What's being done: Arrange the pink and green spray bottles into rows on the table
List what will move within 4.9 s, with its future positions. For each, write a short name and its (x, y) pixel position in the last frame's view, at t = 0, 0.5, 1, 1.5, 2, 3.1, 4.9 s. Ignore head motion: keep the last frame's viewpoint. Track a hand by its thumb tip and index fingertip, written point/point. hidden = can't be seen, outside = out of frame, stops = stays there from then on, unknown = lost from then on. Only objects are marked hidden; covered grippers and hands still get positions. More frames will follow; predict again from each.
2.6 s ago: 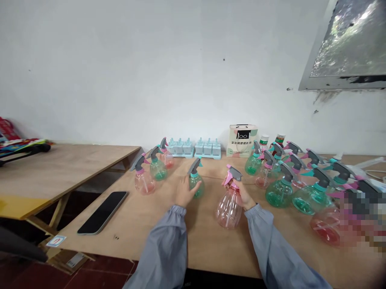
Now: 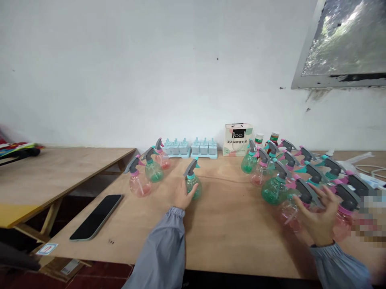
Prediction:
green spray bottle: (193, 181) (208, 186) (213, 193) (217, 201) (218, 202) (220, 207) (234, 157)
pink spray bottle: (139, 181) (139, 181) (137, 178) (171, 180) (190, 180) (190, 180) hidden
left hand: (195, 183)/(189, 173) (211, 195)/(203, 182) (151, 174)/(123, 178) (181, 184)/(167, 179) (198, 188)/(185, 175) (198, 189)/(185, 175) unknown
right hand: (293, 196)/(321, 185) (211, 185)/(217, 172) (206, 180)/(211, 169) (221, 177)/(214, 174) (224, 179)/(219, 177) (224, 182)/(218, 181) (226, 159)/(239, 154)

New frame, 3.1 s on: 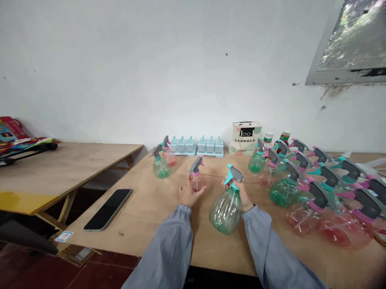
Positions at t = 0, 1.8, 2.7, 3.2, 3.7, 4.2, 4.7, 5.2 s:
green spray bottle: (227, 206) (241, 156) stops
pink spray bottle: (197, 178) hidden (214, 185) (222, 189) (223, 196) (224, 197) (224, 200) (224, 203)
green spray bottle: (160, 165) (160, 165) (160, 165) (160, 165) (161, 162) (194, 176) stops
right hand: (232, 181)/(226, 181) (233, 158)/(247, 153) (218, 183)/(231, 163) (216, 182)/(222, 169) (226, 179)/(221, 174) (230, 179)/(228, 176) unknown

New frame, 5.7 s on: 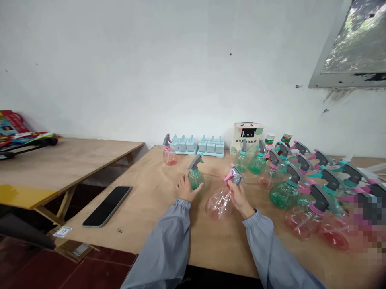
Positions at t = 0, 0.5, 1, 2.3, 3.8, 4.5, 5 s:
pink spray bottle: (221, 198) (239, 182) (249, 171) stops
green spray bottle: (195, 176) (196, 176) (196, 176) (223, 192) (221, 206) (222, 205) (245, 199)
pink spray bottle: (169, 153) (169, 153) (169, 153) (170, 152) (195, 184) stops
left hand: (200, 183)/(188, 171) (200, 183)/(188, 171) (201, 183)/(189, 171) (177, 152)/(173, 148) (202, 190)/(202, 180) stops
right hand: (227, 180)/(226, 178) (242, 170)/(242, 168) (245, 162)/(247, 160) (220, 181)/(225, 170) (229, 182)/(225, 183) (228, 181)/(223, 181) (246, 184)/(244, 181)

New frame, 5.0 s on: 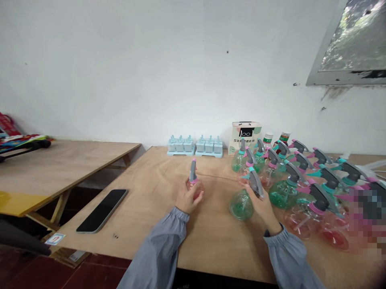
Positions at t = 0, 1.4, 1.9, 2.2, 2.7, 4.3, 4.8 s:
green spray bottle: (244, 201) (257, 193) (256, 193) (256, 193) (256, 194) (245, 194) (235, 194)
pink spray bottle: (194, 185) (209, 196) (222, 207) (220, 208) (220, 208) (172, 183) (170, 166)
left hand: (201, 191)/(200, 181) (205, 175)/(208, 167) (215, 185)/(218, 177) (216, 187)/(218, 179) (215, 188)/(219, 177) (175, 185)/(165, 178) unknown
right hand: (245, 185)/(243, 182) (250, 192)/(260, 185) (250, 193)/(260, 186) (250, 192)/(260, 185) (250, 192)/(260, 185) (237, 203)/(250, 185) (228, 207)/(240, 188)

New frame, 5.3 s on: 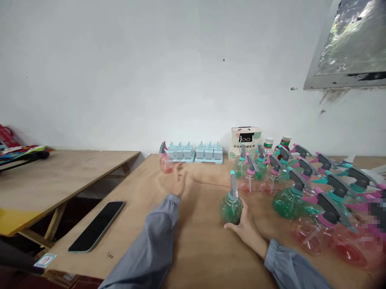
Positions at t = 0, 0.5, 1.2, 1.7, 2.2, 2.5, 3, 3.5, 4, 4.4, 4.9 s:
pink spray bottle: (250, 177) (250, 177) (250, 180) (248, 182) (248, 182) (248, 182) (246, 182) (244, 183) (243, 185) (238, 188) (210, 210)
green spray bottle: (232, 204) (214, 207) (215, 225) (215, 225) (213, 220) (213, 219) (167, 190) (155, 177) (159, 171) stops
right hand: (225, 223)/(238, 197) (230, 213)/(236, 193) (241, 188)/(259, 178) (241, 190)/(257, 179) (242, 191)/(256, 180) (241, 191)/(255, 180) (237, 191)/(254, 178) (236, 193)/(252, 178) (234, 196)/(250, 182) (231, 198)/(242, 185) (232, 189)/(239, 179)

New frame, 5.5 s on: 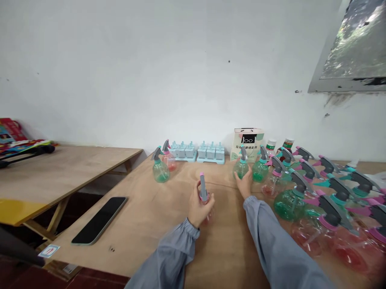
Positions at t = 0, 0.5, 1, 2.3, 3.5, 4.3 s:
green spray bottle: (242, 166) (245, 190) (247, 192) (247, 192) (243, 195) (222, 210)
pink spray bottle: (204, 204) (216, 213) (224, 213) (220, 210) (148, 180) (148, 180)
left hand: (214, 197)/(205, 181) (219, 195)/(222, 186) (227, 195)/(225, 189) (224, 190)/(221, 186) (171, 181)/(151, 170) (229, 197)/(223, 184)
right hand: (235, 171)/(247, 165) (237, 198)/(252, 188) (239, 199)/(252, 189) (239, 200)/(252, 189) (235, 205)/(249, 192) unknown

